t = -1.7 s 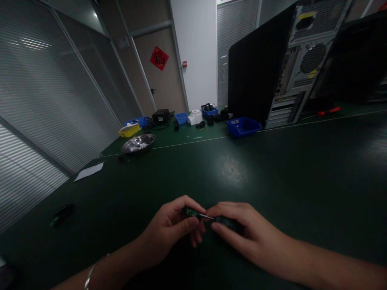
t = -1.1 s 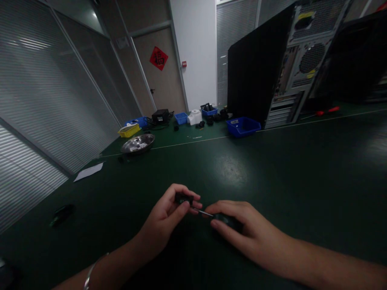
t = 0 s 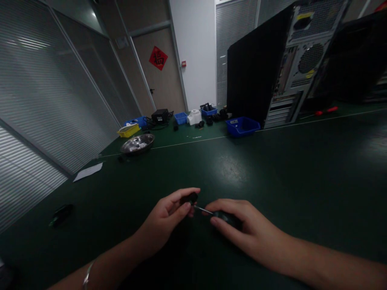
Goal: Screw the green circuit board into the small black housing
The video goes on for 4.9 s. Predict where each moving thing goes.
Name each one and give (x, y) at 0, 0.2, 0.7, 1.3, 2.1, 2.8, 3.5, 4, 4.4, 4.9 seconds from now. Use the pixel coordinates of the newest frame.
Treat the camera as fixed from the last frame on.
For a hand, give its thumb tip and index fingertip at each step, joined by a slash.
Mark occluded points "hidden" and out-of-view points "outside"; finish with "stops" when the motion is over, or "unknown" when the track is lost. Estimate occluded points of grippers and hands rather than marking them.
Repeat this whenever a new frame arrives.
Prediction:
small black housing: (190, 198) (193, 201) (191, 205) (192, 203) (118, 170) (147, 165) (188, 205) (190, 209) stops
small green circuit board: hidden (192, 202) (192, 206) (190, 203) hidden hidden (189, 206) (190, 209) stops
left hand: (192, 203)/(199, 190) (191, 202)/(200, 192) (193, 204)/(204, 202) (188, 198)/(201, 201) (118, 170)/(118, 169) (144, 166)/(148, 163) (193, 210)/(196, 203) (195, 215)/(199, 205) (195, 215)/(199, 208) (195, 217)/(200, 208)

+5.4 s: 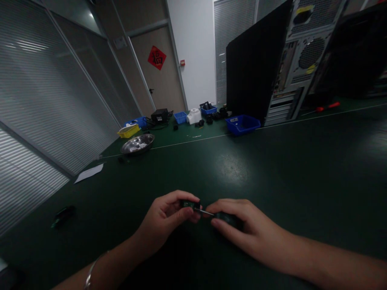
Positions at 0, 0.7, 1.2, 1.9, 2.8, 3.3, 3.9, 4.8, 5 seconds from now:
dark green-handled screwdriver: (223, 217) (223, 217) (223, 215) (223, 216) (221, 234) (229, 220) (228, 246) stops
small black housing: (190, 205) (189, 195) (191, 202) (194, 209) (189, 200) (195, 212) (202, 230) (200, 227) (202, 225)
small green circuit board: (189, 205) (189, 199) (191, 203) hidden hidden hidden (209, 230) (200, 228) (202, 225)
left hand: (194, 209)/(199, 202) (190, 201)/(195, 190) (191, 206)/(199, 198) (194, 209)/(202, 208) (192, 203)/(198, 198) (201, 219)/(207, 209) (212, 243)/(218, 223) (208, 239)/(215, 220) (205, 236)/(213, 215)
right hand: (213, 224)/(200, 222) (212, 221)/(202, 219) (211, 219)/(201, 215) (212, 221)/(199, 219) (224, 240)/(210, 233) (226, 225)/(215, 224) (242, 249)/(218, 242) (234, 244)/(207, 237) (235, 243)/(207, 234)

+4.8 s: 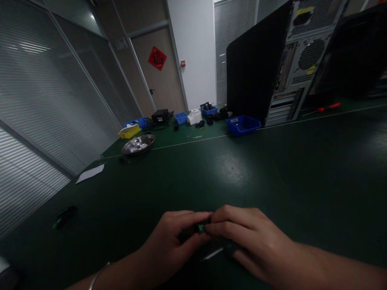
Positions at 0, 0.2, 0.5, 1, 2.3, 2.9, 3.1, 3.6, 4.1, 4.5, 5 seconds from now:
dark green-handled screwdriver: (229, 248) (230, 246) (231, 246) (231, 246) (231, 228) (231, 234) (231, 232) (231, 228) (230, 227) (230, 226) (223, 210)
small black housing: (201, 227) (203, 226) (203, 223) (203, 221) (199, 215) (196, 214) (194, 206) (143, 166) (126, 165) (138, 167) (188, 198)
small green circuit board: (201, 228) (203, 226) (203, 224) (203, 226) (200, 217) (198, 215) hidden hidden hidden hidden (188, 199)
left hand: (209, 239)/(216, 220) (207, 237)/(214, 216) (207, 231)/(214, 216) (210, 238)/(213, 217) (205, 223)/(208, 211) (201, 219)/(206, 206) (196, 212)/(202, 197) (142, 170)/(144, 165) (128, 171)/(126, 168) (137, 169)/(140, 166) (192, 202)/(196, 193)
right hand: (235, 244)/(208, 237) (236, 243)/(208, 234) (238, 242)/(210, 234) (242, 243)/(211, 235) (227, 233)/(211, 229) (230, 240)/(203, 226) (230, 240)/(204, 228) (225, 234)/(209, 230) (223, 235)/(208, 232) (222, 234)/(209, 231) (215, 219)/(205, 201)

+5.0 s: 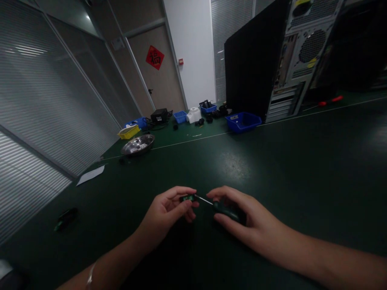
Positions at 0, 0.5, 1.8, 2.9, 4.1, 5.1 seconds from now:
left hand: (192, 201)/(196, 192) (194, 206)/(197, 194) (191, 205)/(198, 201) stops
right hand: (216, 218)/(205, 200) (217, 219)/(201, 207) (217, 220)/(200, 207) (216, 222)/(200, 207) (216, 222)/(199, 207) (216, 223)/(200, 210)

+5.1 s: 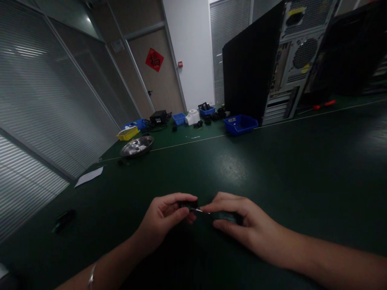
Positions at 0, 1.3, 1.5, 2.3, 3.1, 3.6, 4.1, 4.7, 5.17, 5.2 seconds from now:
small black housing: (188, 205) (189, 207) (190, 208) (192, 210) (178, 192) (186, 195) (188, 200) stops
left hand: (191, 209)/(196, 200) (190, 209)/(198, 204) (190, 209)/(197, 204) (192, 211)/(199, 206) (183, 196)/(186, 188) (186, 199)/(194, 193) (188, 202)/(196, 196) stops
right hand: (214, 223)/(199, 211) (216, 223)/(198, 211) (215, 224)/(198, 211) (215, 222)/(199, 212) (216, 215)/(201, 204) stops

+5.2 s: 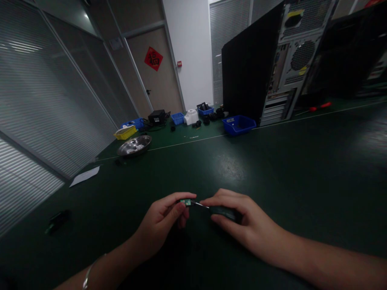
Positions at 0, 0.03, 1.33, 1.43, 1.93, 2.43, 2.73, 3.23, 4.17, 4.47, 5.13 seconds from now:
dark green-handled screwdriver: (219, 211) (219, 211) (222, 209) (222, 207) (220, 200) (213, 231) (206, 243) (206, 239) (215, 220) (215, 219) (219, 229)
small black housing: (187, 201) (187, 201) (188, 205) (189, 210) (186, 203) (183, 197) (186, 202) (190, 207) (194, 209) (187, 200) (189, 205)
small green circuit board: (186, 202) (186, 202) (186, 209) (189, 217) (191, 230) (191, 230) (187, 238) (188, 252) (188, 252) (188, 252) (193, 244)
left hand: (186, 202)/(196, 197) (186, 202)/(196, 198) (187, 213)/(196, 198) (185, 216)/(199, 201) (186, 221)/(202, 209) (187, 204)/(192, 193) (190, 209)/(196, 198) (195, 214)/(201, 203) (199, 221)/(206, 206) (193, 208)/(198, 196) (196, 215)/(200, 202)
right hand: (213, 217)/(198, 205) (213, 216)/(198, 206) (213, 215)/(200, 205) (214, 211)/(202, 201) (219, 203)/(211, 198) (211, 238)/(195, 235) (209, 246)/(189, 242) (200, 247)/(195, 237) (206, 224)/(198, 219) (206, 226)/(200, 226) (208, 239)/(200, 233)

